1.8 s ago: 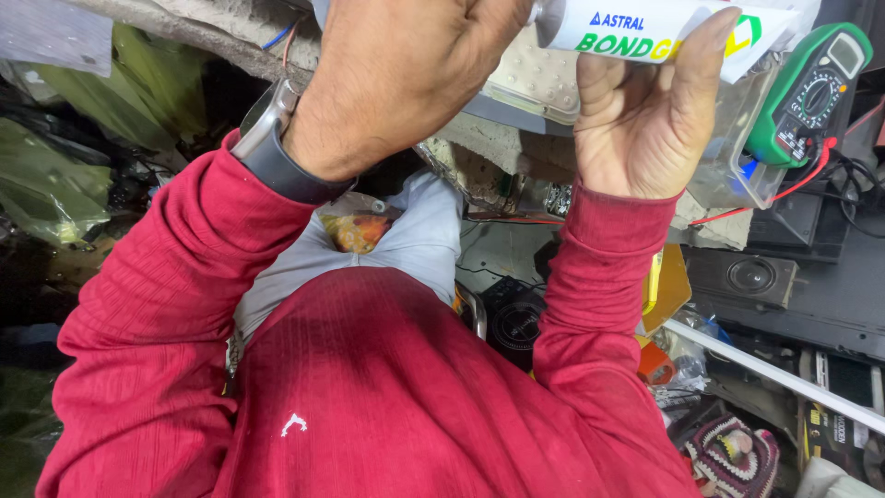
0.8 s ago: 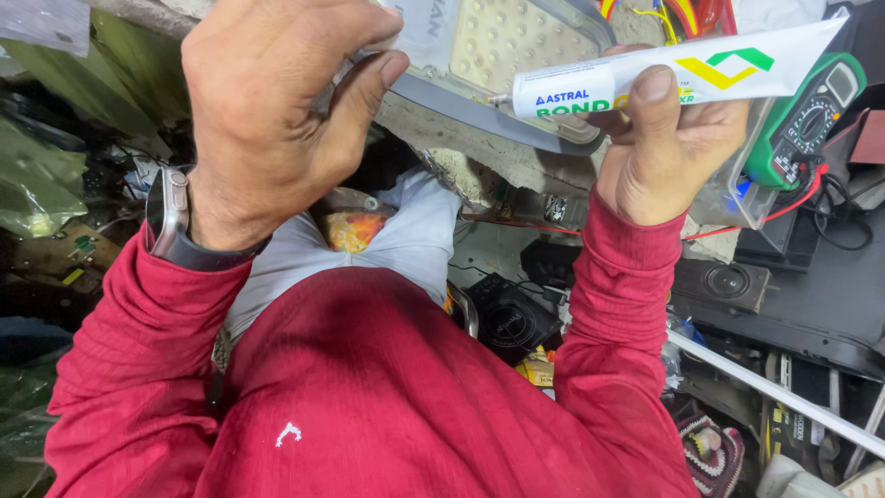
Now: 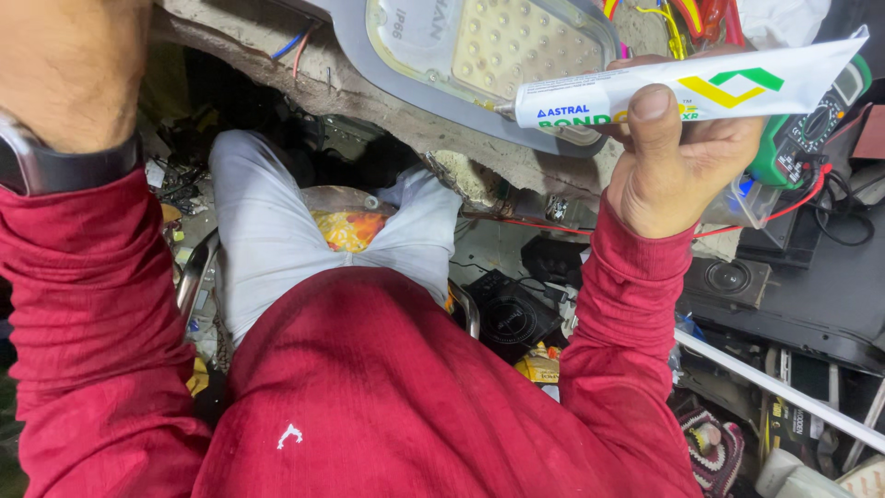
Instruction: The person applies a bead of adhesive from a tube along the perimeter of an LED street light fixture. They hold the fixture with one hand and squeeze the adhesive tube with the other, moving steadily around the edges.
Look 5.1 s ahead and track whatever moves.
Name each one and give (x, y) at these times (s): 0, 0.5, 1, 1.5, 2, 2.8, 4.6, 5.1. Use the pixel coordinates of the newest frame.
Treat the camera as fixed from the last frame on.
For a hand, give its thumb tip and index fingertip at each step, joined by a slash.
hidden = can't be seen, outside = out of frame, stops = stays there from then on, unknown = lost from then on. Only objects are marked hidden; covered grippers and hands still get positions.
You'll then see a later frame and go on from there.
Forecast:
white Astral adhesive tube: (680, 93) (688, 97) (695, 92) (698, 87) (699, 92) (703, 108) (680, 128) (680, 140)
grey LED street light fixture: (463, 41) (463, 41) (463, 41) (480, 41) (482, 36) (479, 39) hidden hidden
right hand: (657, 101)/(706, 69) (651, 104)/(698, 74) (662, 98)/(707, 66) (648, 91)/(694, 68) (648, 94)/(686, 80) (640, 106)/(697, 84) (625, 129)/(704, 106) (635, 139)/(707, 116)

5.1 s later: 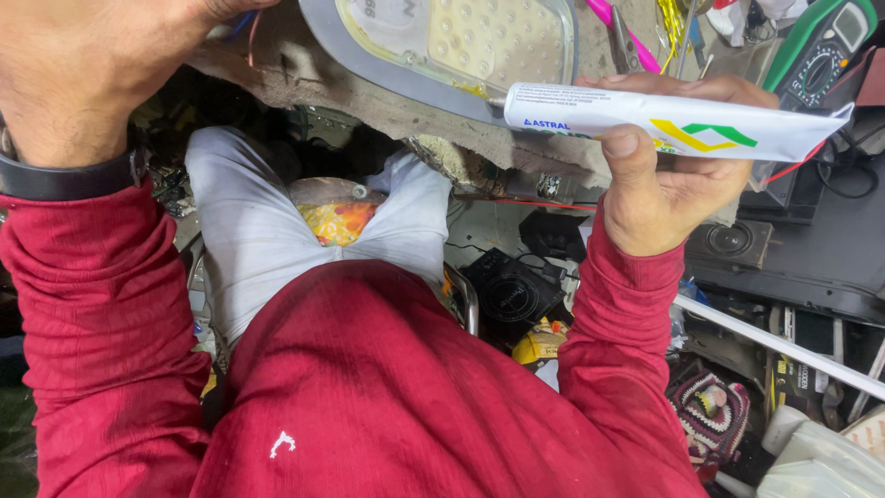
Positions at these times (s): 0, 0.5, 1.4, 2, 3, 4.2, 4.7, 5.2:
white Astral adhesive tube: (666, 122) (673, 129) (724, 146) (714, 131) (719, 116) (731, 121) (734, 126) (744, 135)
grey LED street light fixture: hidden (430, 23) (441, 38) (447, 24) (438, 22) stops
right hand: (618, 125)/(695, 92) (625, 138)/(706, 108) (703, 156)/(771, 118) (680, 144)/(756, 107) (656, 119)/(745, 93) (670, 126)/(760, 98) (676, 130)/(758, 104) (692, 135)/(764, 113)

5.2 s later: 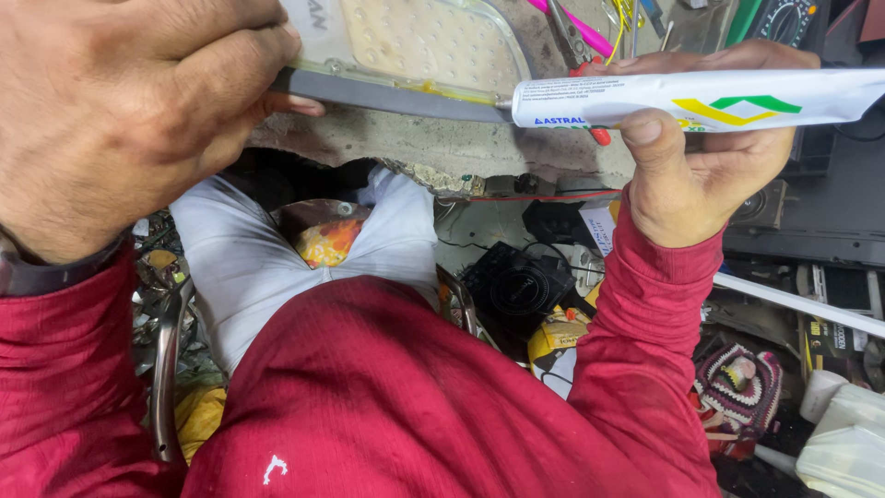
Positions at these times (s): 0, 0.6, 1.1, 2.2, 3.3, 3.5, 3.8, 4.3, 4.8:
white Astral adhesive tube: (691, 100) (699, 101) (701, 106) (723, 127) (704, 154) (712, 155) stops
grey LED street light fixture: (355, 28) (354, 29) (353, 31) (354, 45) (369, 40) stops
left hand: (247, 75)/(272, 42) (254, 77)/(283, 40) (244, 82)/(273, 45) (242, 109)/(266, 53) (272, 109)/(298, 44) (253, 107)/(289, 46) (263, 99)/(286, 44) (264, 109)/(272, 53) (253, 96)/(276, 51)
right hand: (634, 108)/(712, 74) (641, 109)/(714, 80) (642, 119)/(718, 83) (700, 137)/(758, 102) (676, 168)/(725, 133) (681, 159)/(730, 129) (686, 154)/(734, 124) (678, 161)/(729, 129) (680, 161)/(731, 130)

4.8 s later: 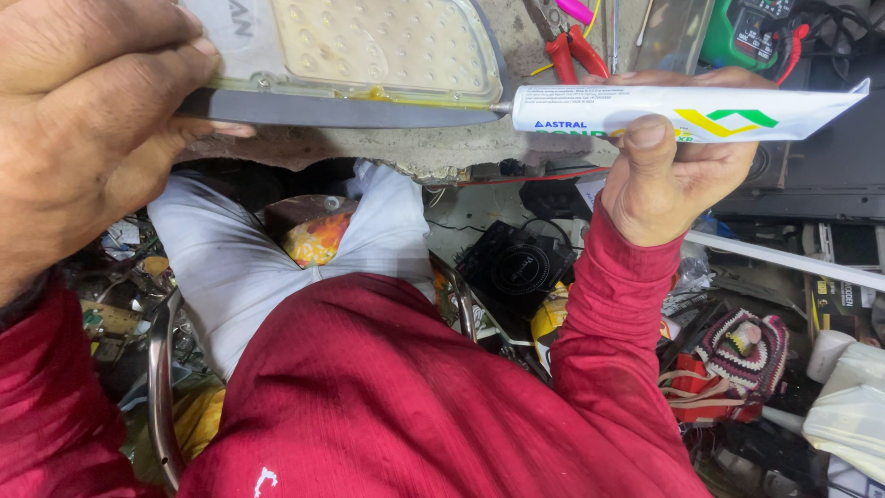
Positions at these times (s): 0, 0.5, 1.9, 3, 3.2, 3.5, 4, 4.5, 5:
white Astral adhesive tube: (678, 111) (679, 105) (624, 100) (634, 96) (633, 95) (636, 95) (635, 92) (638, 78) (638, 76)
grey LED street light fixture: (293, 35) (294, 39) (244, 66) (242, 62) (247, 63) (253, 62) stops
left hand: (183, 108)/(189, 58) (207, 113)/(198, 56) (102, 143)/(145, 101) (109, 136)/(155, 99) (102, 148)/(155, 98) (105, 143)/(164, 94) (103, 140)/(169, 88) (112, 142)/(169, 94) (110, 147)/(171, 95)
right hand: (643, 126)/(699, 87) (653, 112)/(688, 82) (603, 115)/(628, 80) (595, 116)/(628, 74) (593, 114)/(624, 73) (600, 113)/(632, 69) (599, 106)/(625, 72) (608, 94)/(644, 54) (611, 89)/(648, 48)

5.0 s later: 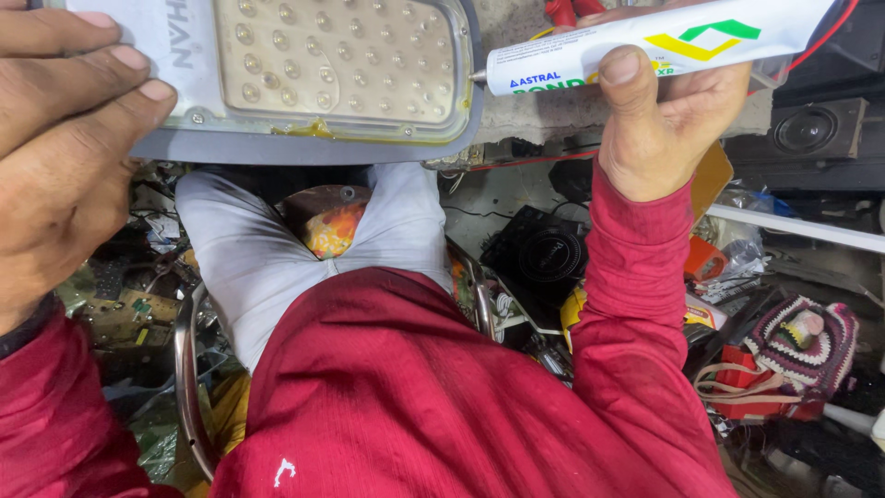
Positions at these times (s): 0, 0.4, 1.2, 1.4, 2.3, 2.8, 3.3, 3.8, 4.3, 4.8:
white Astral adhesive tube: (655, 43) (655, 72) (603, 40) (608, 39) (615, 20) (611, 15) (616, 19) (621, 21) (626, 34) (638, 58)
grey LED street light fixture: (246, 58) (244, 49) (210, 43) (215, 46) (217, 55) (218, 62) (235, 66) (241, 67) stops
left hand: (113, 148)/(159, 93) (102, 132)/(150, 83) (66, 136)/(106, 102) (81, 139)/(117, 100) (74, 132)/(117, 81) (74, 133)/(122, 89) (106, 125)/(142, 95) (107, 136)/(143, 97) (90, 135)/(147, 88) (95, 112)/(145, 86)
right hand: (623, 60)/(670, 10) (612, 82)/(646, 48) (592, 47)/(630, 6) (600, 44)/(637, 3) (598, 20)/outside (591, 13)/outside (591, 19)/outside (594, 14)/outside (603, 31)/outside (603, 69)/(650, 25)

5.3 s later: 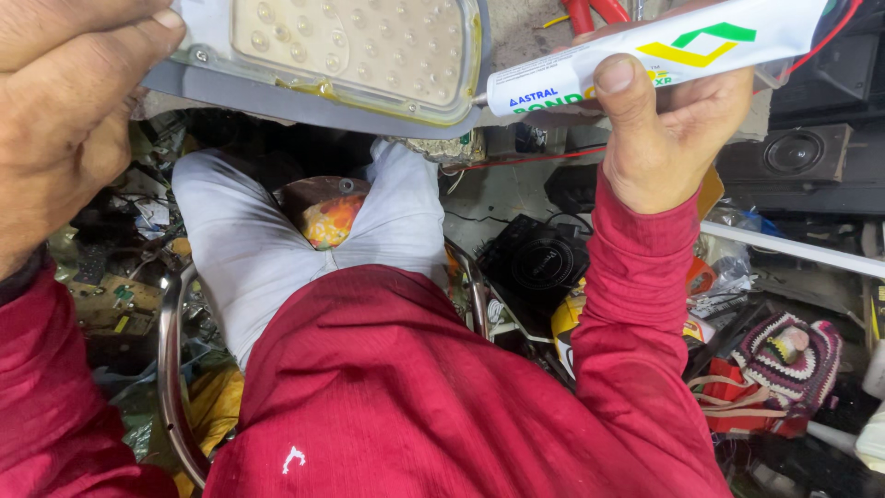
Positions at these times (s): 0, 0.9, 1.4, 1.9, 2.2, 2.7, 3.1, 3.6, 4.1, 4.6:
white Astral adhesive tube: (657, 55) (657, 64) (714, 44) (683, 37) (689, 27) (682, 20) outside outside outside outside
grey LED street light fixture: (256, 22) (250, 23) (244, 30) (254, 25) (231, 3) (269, 38) (226, 67) (197, 57) (167, 56) (159, 68)
left hand: (99, 50)/(153, 34) (140, 94)/(150, 37) (169, 122)/(159, 27) (157, 86)/(120, 18) (136, 98)/(108, 47) (167, 65)/(183, 34) (141, 86)/(120, 19) (171, 118)/(100, 20) (155, 132)/(92, 30) (150, 142)/(82, 34)
right hand: (619, 68)/(659, 37) (620, 79)/(653, 47) (763, 48)/(730, 17) (737, 54)/(717, 10) (740, 52)/(722, 0) (734, 38)/outside outside outside outside outside

